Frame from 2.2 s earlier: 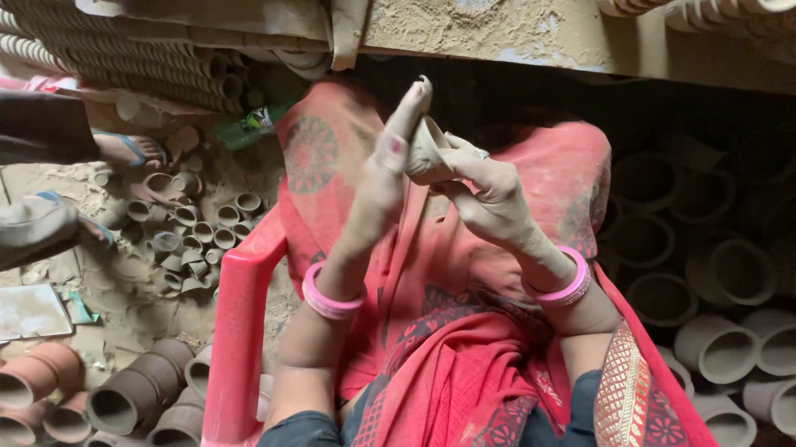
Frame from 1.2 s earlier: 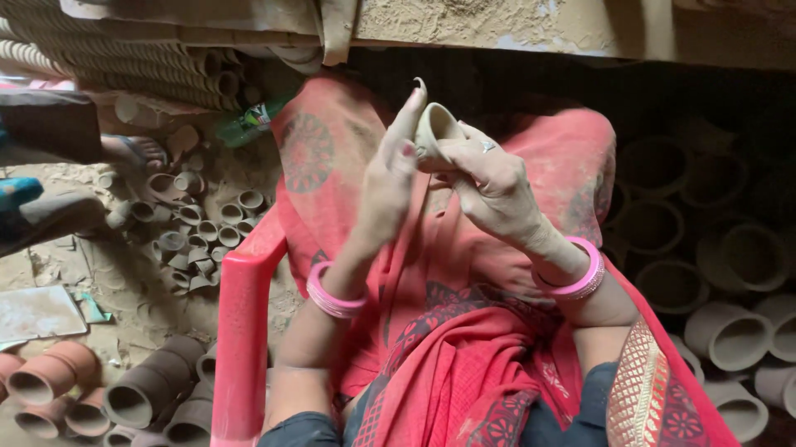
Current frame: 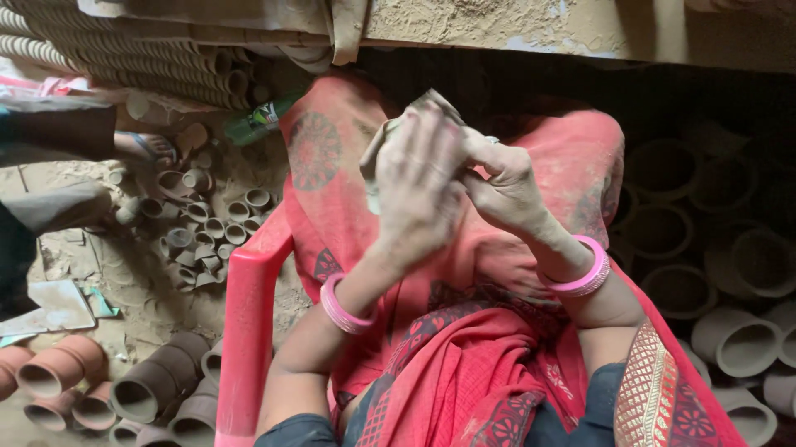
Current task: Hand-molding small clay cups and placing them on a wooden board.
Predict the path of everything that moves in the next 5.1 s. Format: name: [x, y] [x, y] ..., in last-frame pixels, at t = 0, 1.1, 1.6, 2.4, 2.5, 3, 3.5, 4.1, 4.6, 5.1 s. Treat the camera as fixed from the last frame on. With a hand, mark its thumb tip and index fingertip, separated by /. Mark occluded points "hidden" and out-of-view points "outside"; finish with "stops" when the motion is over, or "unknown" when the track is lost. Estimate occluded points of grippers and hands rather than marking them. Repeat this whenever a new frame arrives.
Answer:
small clay cup: hidden [458, 124] [453, 125] [427, 148] [440, 130] [422, 164] [504, 153] outside outside outside
flat clay-coated smoothing pad: [400, 137] [417, 133] [425, 97] [393, 105] [397, 147] [419, 119] [380, 123] [247, 104] [309, 128] [329, 139]
left hand: [459, 177]/[447, 127] [453, 175]/[444, 128] [436, 153]/[430, 102] [390, 158]/[382, 110] [453, 194]/[438, 145] [372, 124]/[414, 104] [326, 142]/[348, 118] [306, 105]/[339, 96] [277, 134]/[316, 120] [301, 105]/[340, 92]
right hand: [448, 181]/[439, 154] [463, 158]/[450, 139] [455, 159]/[443, 142] [438, 184]/[430, 169] [449, 176]/[430, 163] [441, 183]/[427, 173] [465, 192]/[532, 111] [758, 83]/[752, 77] outside outside

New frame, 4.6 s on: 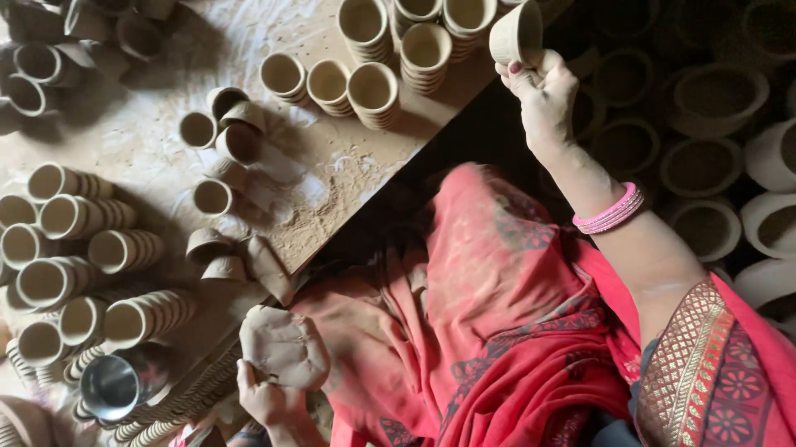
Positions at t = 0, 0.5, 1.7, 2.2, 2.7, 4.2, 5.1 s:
small clay cup: [516, 35] [460, 30] [440, 30] stops
flat clay-coated smoothing pad: [285, 348] [299, 343] [293, 345] [302, 344] [303, 339] [267, 199] [267, 199]
left hand: [256, 381]/[272, 348] [252, 353]/[271, 321] [244, 357]/[262, 322] [254, 356]/[270, 316] [255, 354]/[271, 314] [396, 295]/[402, 294] [392, 287]/[385, 271]
right hand: [514, 62]/[516, 53] [460, 61]/[473, 44] [452, 85]/[454, 43] [461, 230]/[456, 199] [466, 275]/[456, 247] [445, 277]/[440, 276] [445, 222]/[439, 224]

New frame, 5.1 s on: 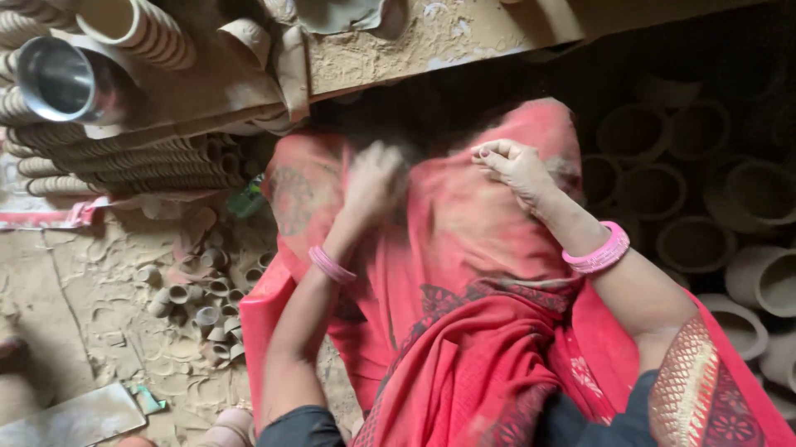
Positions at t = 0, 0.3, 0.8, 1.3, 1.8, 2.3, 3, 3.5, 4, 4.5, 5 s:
flat clay-coated smoothing pad: [338, 12] [338, 12] [338, 12] [338, 12] [338, 12] [338, 12] [338, 12] [365, 1] [295, 144] [210, 135] [200, 127]
small clay cup: [246, 41] [246, 41] [246, 41] [246, 41] [246, 41] [246, 41] [246, 41] [246, 41] [246, 41] [211, 42] [208, 35]
left hand: [400, 186]/[402, 169] [424, 216]/[408, 179] [407, 194]/[412, 180] [420, 212]/[413, 203] [429, 175]/[404, 148] [445, 213]/[457, 194] [357, 120]/[353, 97] [363, 31]/[360, 13] [258, 147]/[266, 133] [167, 143]/[177, 118] [159, 140]/[165, 114]
right hand: [488, 155]/[480, 155] [478, 166]/[477, 155] [503, 147]/[509, 131] [495, 159]/[509, 151] [476, 177]/[477, 161] [493, 155]/[491, 142] [473, 194]/[473, 180] [471, 190]/[471, 177] [378, 116]/[376, 97] [257, 106]/[192, 32] [230, 49]/[224, 46]

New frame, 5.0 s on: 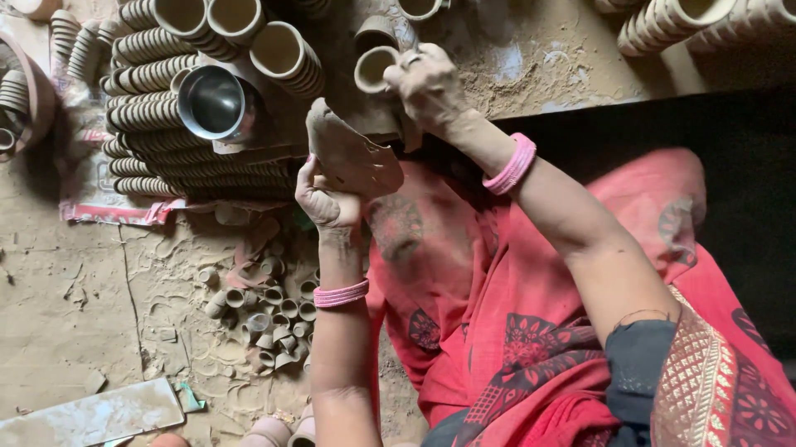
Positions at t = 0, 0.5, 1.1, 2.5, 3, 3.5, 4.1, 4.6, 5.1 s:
flat clay-coated smoothing pad: [351, 153] [348, 151] [394, 162] [406, 172] hidden hidden hidden hidden hidden
small clay cup: [378, 70] [456, 121] [435, 153] [448, 174] [428, 202] [429, 221] [434, 218] [452, 179] [462, 183]
left hand: [310, 159]/[318, 135] [308, 159]/[318, 132] [382, 176]/[381, 136] [395, 193]/[399, 161] [413, 208]/[400, 158] [393, 209]/[390, 166] [395, 189]/[393, 151] [438, 216]/[417, 167] [450, 215]/[434, 171]
right hand: [393, 85]/[390, 81] [491, 140]/[462, 129] [462, 174]/[447, 167] [453, 201]/[449, 184] [429, 233]/[424, 231] [443, 249]/[431, 233] [448, 247]/[428, 231] [457, 225]/[440, 207] [461, 214]/[457, 198]

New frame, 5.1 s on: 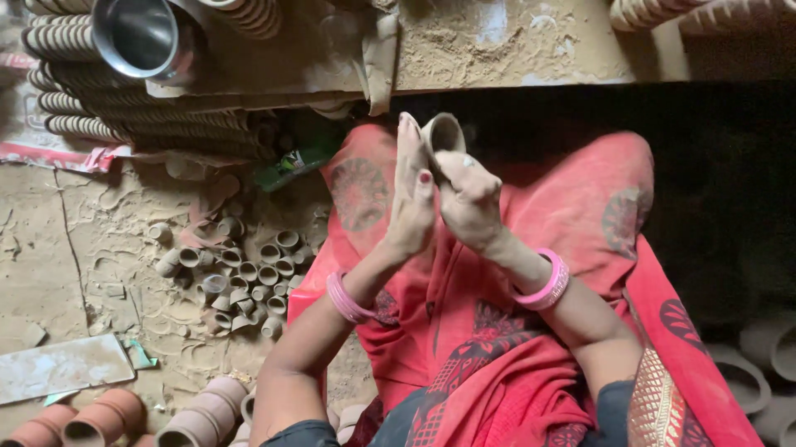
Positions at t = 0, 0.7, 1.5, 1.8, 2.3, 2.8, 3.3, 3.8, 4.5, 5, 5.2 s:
flat clay-coated smoothing pad: hidden [387, 99] [399, 145] [399, 130] [398, 103] [415, 144] [431, 115] [414, 146] [426, 142] [420, 122] [428, 123]
small clay cup: [443, 139] [433, 148] [437, 119] [399, 189] [446, 138] [459, 129] [457, 139] [451, 143] [473, 124] [457, 154] [454, 154]
left hand: [425, 175]/[410, 124] [387, 159]/[381, 100] [430, 171]/[425, 110] [381, 131]/[381, 77] [409, 167]/[395, 102] [446, 175]/[447, 134] [434, 155]/[432, 112] [400, 132]/[420, 102] [417, 157]/[434, 114] [408, 166]/[414, 109] [423, 171]/[424, 114]
right hand: [439, 174]/[436, 156] [443, 176]/[437, 159] [429, 204]/[419, 191] [429, 214]/[404, 202] [457, 168]/[451, 153] [461, 153]/[458, 140] [459, 167]/[458, 149] [467, 167]/[463, 153] [484, 156]/[480, 134] [468, 182]/[468, 168] [462, 184]/[457, 166]

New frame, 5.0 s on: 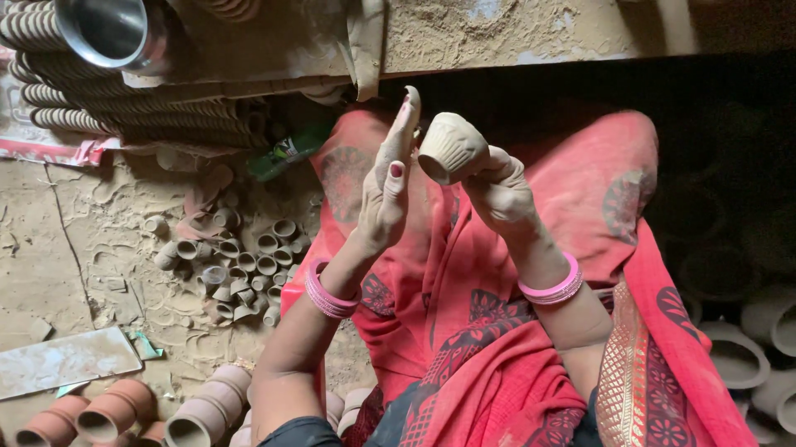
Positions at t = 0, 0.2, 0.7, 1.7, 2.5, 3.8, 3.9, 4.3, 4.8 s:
flat clay-coated smoothing pad: [410, 118] [419, 119] [412, 111] [400, 137] [406, 132] [421, 139] [418, 147] [428, 142] [425, 142]
small clay cup: [451, 149] [448, 148] [435, 140] [432, 154] [452, 139] [465, 137] [468, 133] [470, 138] [474, 128]
left hand: [398, 164]/[404, 104] [415, 168]/[415, 109] [433, 175]/[415, 115] [378, 136]/[406, 93] [449, 183]/[423, 120] [453, 178]/[445, 131] [456, 180]/[454, 139] [448, 179]/[448, 137] [449, 177]/[449, 136]
right hand: [463, 177]/[462, 163] [457, 179]/[452, 161] [433, 183]/[415, 166] [443, 174]/[436, 155] [442, 179]/[440, 165] [453, 170]/[455, 153] [464, 157]/[461, 144] [457, 161]/[457, 147] [472, 156]/[471, 140]

